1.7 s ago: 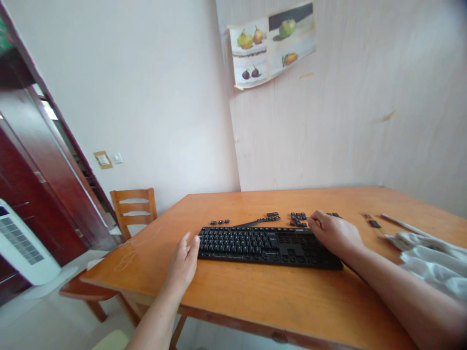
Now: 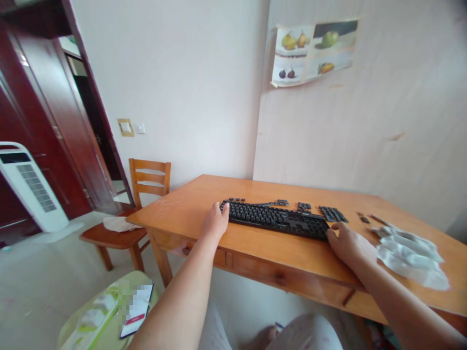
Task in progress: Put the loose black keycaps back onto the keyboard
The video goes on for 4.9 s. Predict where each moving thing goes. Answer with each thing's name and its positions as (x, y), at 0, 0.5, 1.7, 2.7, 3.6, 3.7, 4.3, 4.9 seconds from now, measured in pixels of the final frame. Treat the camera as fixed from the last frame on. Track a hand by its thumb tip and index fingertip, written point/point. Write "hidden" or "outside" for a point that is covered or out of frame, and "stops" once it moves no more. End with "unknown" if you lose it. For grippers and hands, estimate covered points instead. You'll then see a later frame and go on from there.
black keyboard: (276, 220) (276, 219) (266, 222) stops
wide black keycap: (282, 201) (282, 201) (282, 201) (282, 201) hidden hidden (281, 211) (284, 224)
left hand: (227, 205)/(220, 205) (229, 206)/(224, 211) (207, 195)/(209, 205) (215, 191)/(215, 201) stops
right hand: (329, 231)/(333, 230) (326, 228)/(332, 226) (328, 219)/(332, 218) (285, 199)/(286, 196) unknown

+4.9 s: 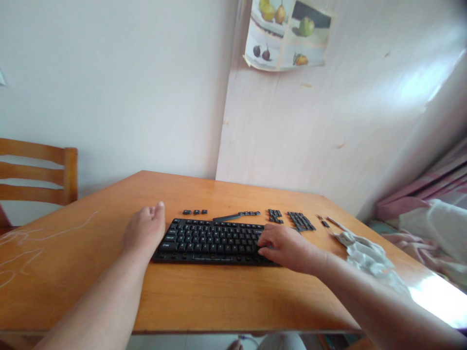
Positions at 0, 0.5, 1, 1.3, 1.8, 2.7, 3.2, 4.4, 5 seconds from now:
right hand: (263, 252)/(263, 252) (262, 252)/(265, 255) (262, 251)/(264, 255) (264, 251)/(264, 253) (263, 252)/(265, 255) (265, 249)/(264, 251) (264, 250)/(263, 251) (263, 252)/(268, 262) (269, 253)/(269, 264)

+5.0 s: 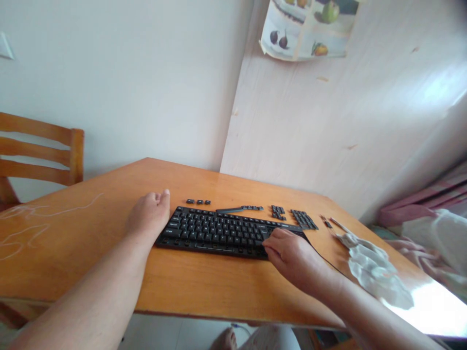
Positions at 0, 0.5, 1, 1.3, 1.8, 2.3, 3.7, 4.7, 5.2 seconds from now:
small black keycap: (190, 201) (190, 201) (190, 201) (190, 201) (188, 203) (175, 212) (160, 242) stops
right hand: (271, 247)/(270, 258) (251, 217)/(247, 223) (202, 201)/(201, 204) (192, 204)/(193, 202) (190, 205)/(193, 204) (181, 214)/(184, 218) (171, 240)/(176, 246) stops

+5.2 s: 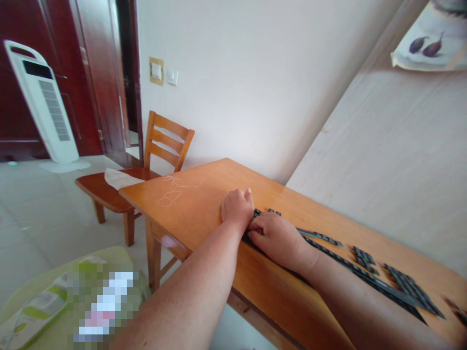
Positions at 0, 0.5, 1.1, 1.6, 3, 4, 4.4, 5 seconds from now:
right hand: (255, 233)/(255, 241) (252, 235)/(247, 237) (251, 247)/(248, 244) (250, 245)/(247, 243) (261, 249)/(252, 245) (290, 209)/(285, 212) (282, 210)/(277, 211) (272, 210)/(272, 210)

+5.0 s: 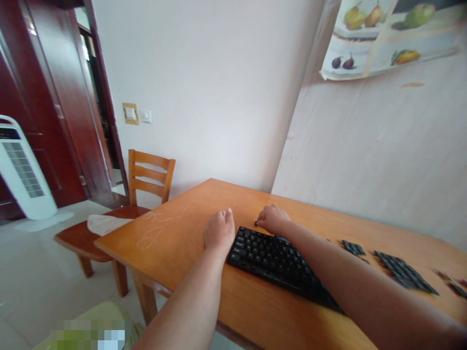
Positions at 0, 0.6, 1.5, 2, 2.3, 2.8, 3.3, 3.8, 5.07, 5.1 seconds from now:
small black keycap: (257, 224) (254, 229) (246, 259) (246, 260) (246, 261) (246, 266) (246, 266) (245, 261) stops
right hand: (259, 224)/(259, 223) (258, 229)/(257, 232) (248, 262)/(251, 267) (248, 261)/(253, 266) (247, 261)/(253, 267) (254, 277)/(251, 273) (254, 277)/(250, 275) (284, 269)/(289, 284) (397, 292)/(428, 310) (397, 291)/(428, 310)

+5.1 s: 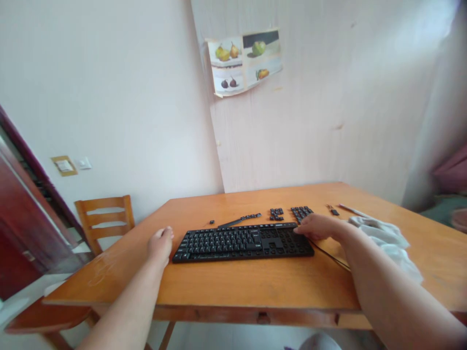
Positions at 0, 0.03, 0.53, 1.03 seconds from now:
left hand: (172, 228)/(174, 232) (172, 228)/(174, 233) (178, 252)/(178, 245) (187, 255)/(181, 244)

